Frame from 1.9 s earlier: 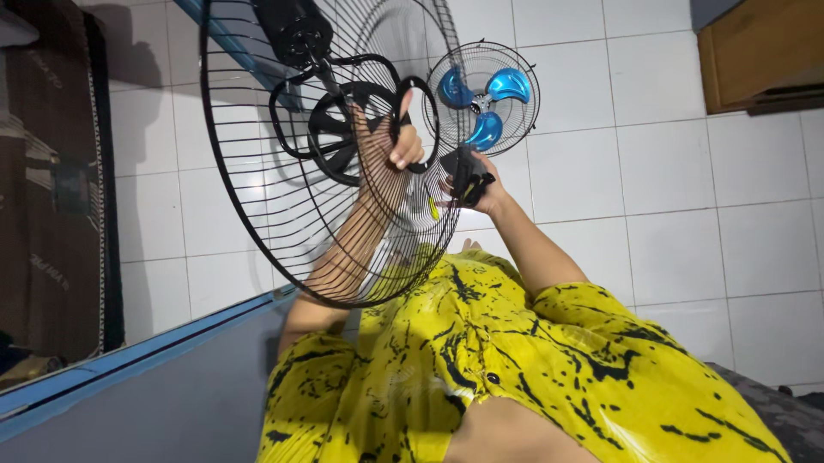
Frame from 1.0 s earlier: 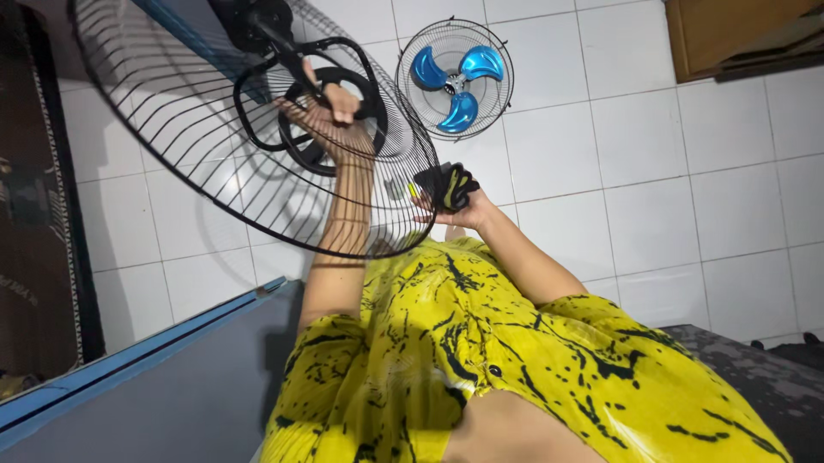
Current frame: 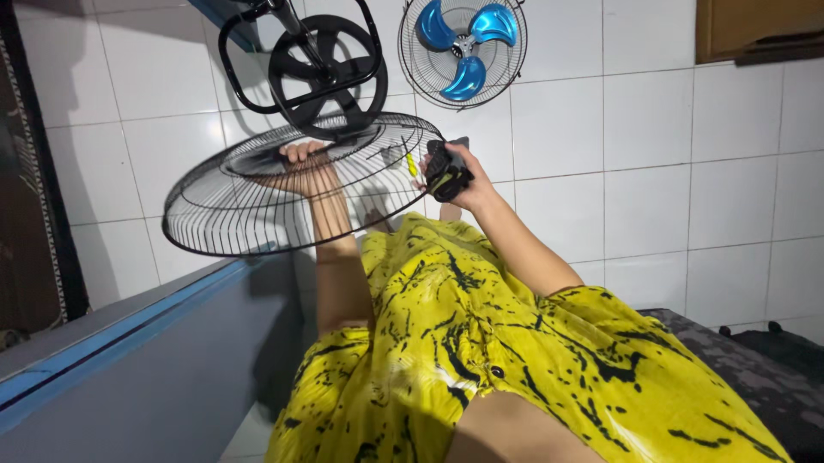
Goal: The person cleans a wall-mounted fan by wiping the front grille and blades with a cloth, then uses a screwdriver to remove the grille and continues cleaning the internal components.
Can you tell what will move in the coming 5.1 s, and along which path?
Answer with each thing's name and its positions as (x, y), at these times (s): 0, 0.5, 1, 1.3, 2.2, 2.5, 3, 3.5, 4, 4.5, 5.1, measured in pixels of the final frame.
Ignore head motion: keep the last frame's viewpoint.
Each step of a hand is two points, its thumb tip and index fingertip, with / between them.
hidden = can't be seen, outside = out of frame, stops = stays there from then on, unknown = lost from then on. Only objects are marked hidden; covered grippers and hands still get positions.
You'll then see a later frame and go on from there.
black wire rear fan grille: (303, 177) (349, 188) (372, 174) (371, 174) (375, 189) (378, 189) (382, 179) (383, 175) (376, 161) (374, 151) (376, 148)
dark grey cloth: (447, 170) (420, 158) (388, 112) (389, 92) (438, 142) (440, 147) (436, 156) (435, 156) (436, 155) (440, 144) (438, 147)
left hand: (253, 183)/(285, 155) (290, 195)/(318, 174) (333, 178)/(344, 163) (338, 184)/(345, 168) (350, 193)/(347, 184) (352, 193)/(357, 187) (358, 185)/(363, 179) (358, 180)/(364, 171) (357, 162)/(360, 146) (354, 153)/(357, 140) (359, 148)/(364, 135)
right hand: (449, 145)/(435, 151) (436, 155)/(422, 155) (411, 158)/(402, 161) (412, 160)/(402, 166) (445, 168)/(453, 165) (448, 169)/(456, 168) (444, 178)/(454, 174) (447, 178)/(454, 171) (447, 177)/(452, 168) (430, 172)/(434, 161) (416, 182)/(421, 172)

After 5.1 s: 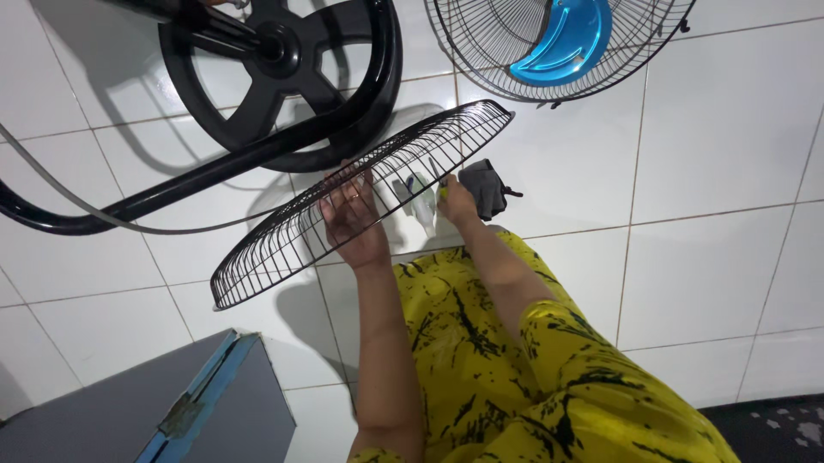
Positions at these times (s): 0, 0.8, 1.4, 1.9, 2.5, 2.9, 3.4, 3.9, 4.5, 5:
black wire rear fan grille: (357, 197) (357, 194) (361, 194) (355, 193) (375, 176) (384, 179) (387, 190) (395, 186) hidden hidden
yellow-handled screwdriver: (442, 188) (471, 147) (472, 144) (504, 153) (738, 209) hidden hidden hidden hidden hidden
left hand: (321, 204)/(329, 172) (317, 202)/(324, 171) (319, 202)/(329, 173) (327, 206)/(320, 171) (333, 191)/(339, 165) (332, 177)/(345, 162) (340, 160)/(353, 146) (323, 131)/(352, 114) (290, 172)/(300, 154) unknown
right hand: (439, 197)/(446, 179) (461, 150)/(465, 142) (460, 147)/(467, 145) (503, 127)/(497, 123) (565, 119)/(582, 95) (586, 127)/(614, 92) (619, 182)/(676, 160) unknown

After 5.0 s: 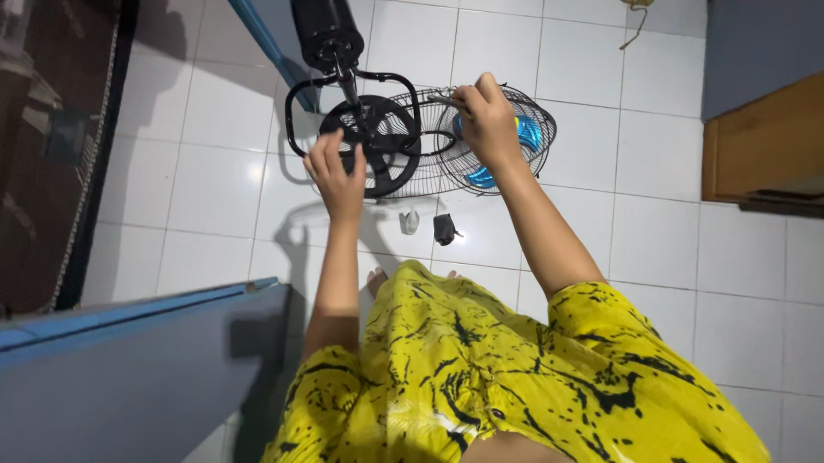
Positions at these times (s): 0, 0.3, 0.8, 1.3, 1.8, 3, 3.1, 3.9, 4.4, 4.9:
black wire rear fan grille: (431, 141) (429, 142) (410, 147) (403, 126) (406, 115) (400, 95) stops
yellow-handled screwdriver: (515, 125) (505, 109) (470, 141) (448, 162) (420, 149) (402, 129) stops
left hand: (360, 148)/(341, 132) (368, 127)/(352, 109) (358, 116)/(357, 105) (348, 86)/(348, 76) (352, 67)/(353, 55) (350, 69)/(351, 51) (351, 71)/(351, 53) (361, 70)/(362, 49) (359, 68)/(360, 48) (372, 63)/(363, 48)
right hand: (459, 102)/(458, 95) (448, 97)/(447, 89) (437, 90)/(439, 81) (439, 139)/(440, 136) (412, 127)/(415, 121) (398, 99)/(404, 99) (397, 97)/(403, 97) (408, 94)/(413, 95) stops

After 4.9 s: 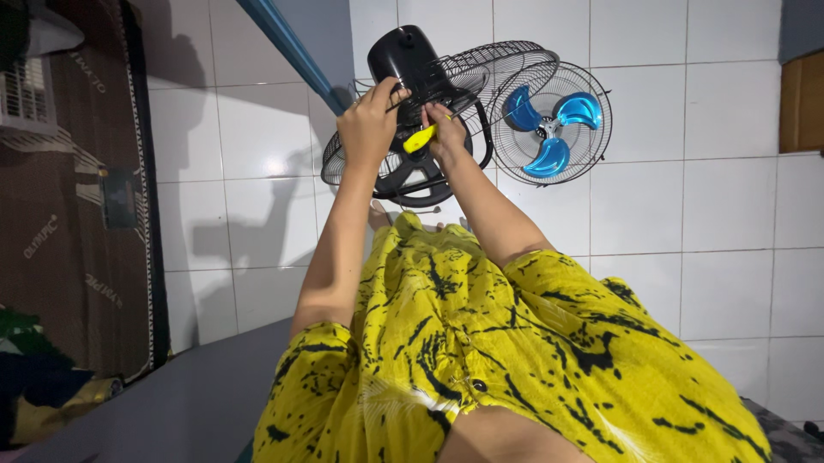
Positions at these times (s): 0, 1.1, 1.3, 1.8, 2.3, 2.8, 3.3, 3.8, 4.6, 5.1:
yellow-handled screwdriver: (429, 134) (428, 128) (429, 130) (429, 129) (427, 127) (428, 129) (426, 133) (428, 135) (438, 112) (437, 113)

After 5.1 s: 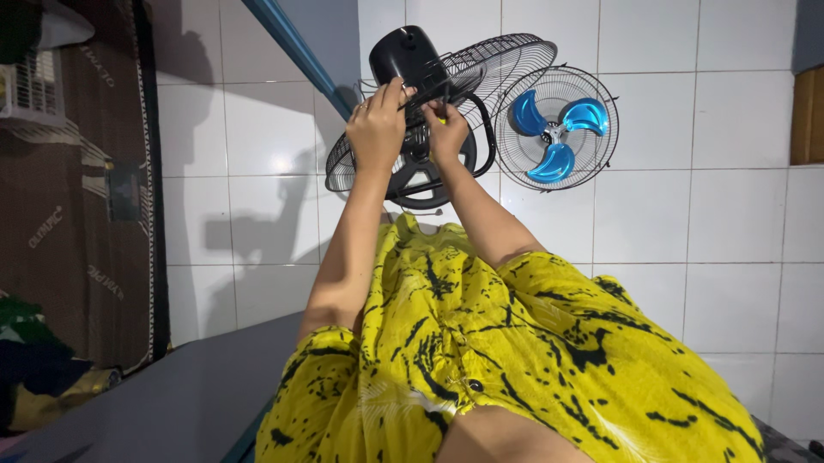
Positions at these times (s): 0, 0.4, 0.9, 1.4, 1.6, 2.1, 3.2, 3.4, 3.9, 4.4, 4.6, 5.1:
left hand: (397, 100)/(395, 82) (395, 103)/(394, 84) (386, 107)/(396, 85) (380, 112)/(390, 89) (378, 114)/(389, 90) stops

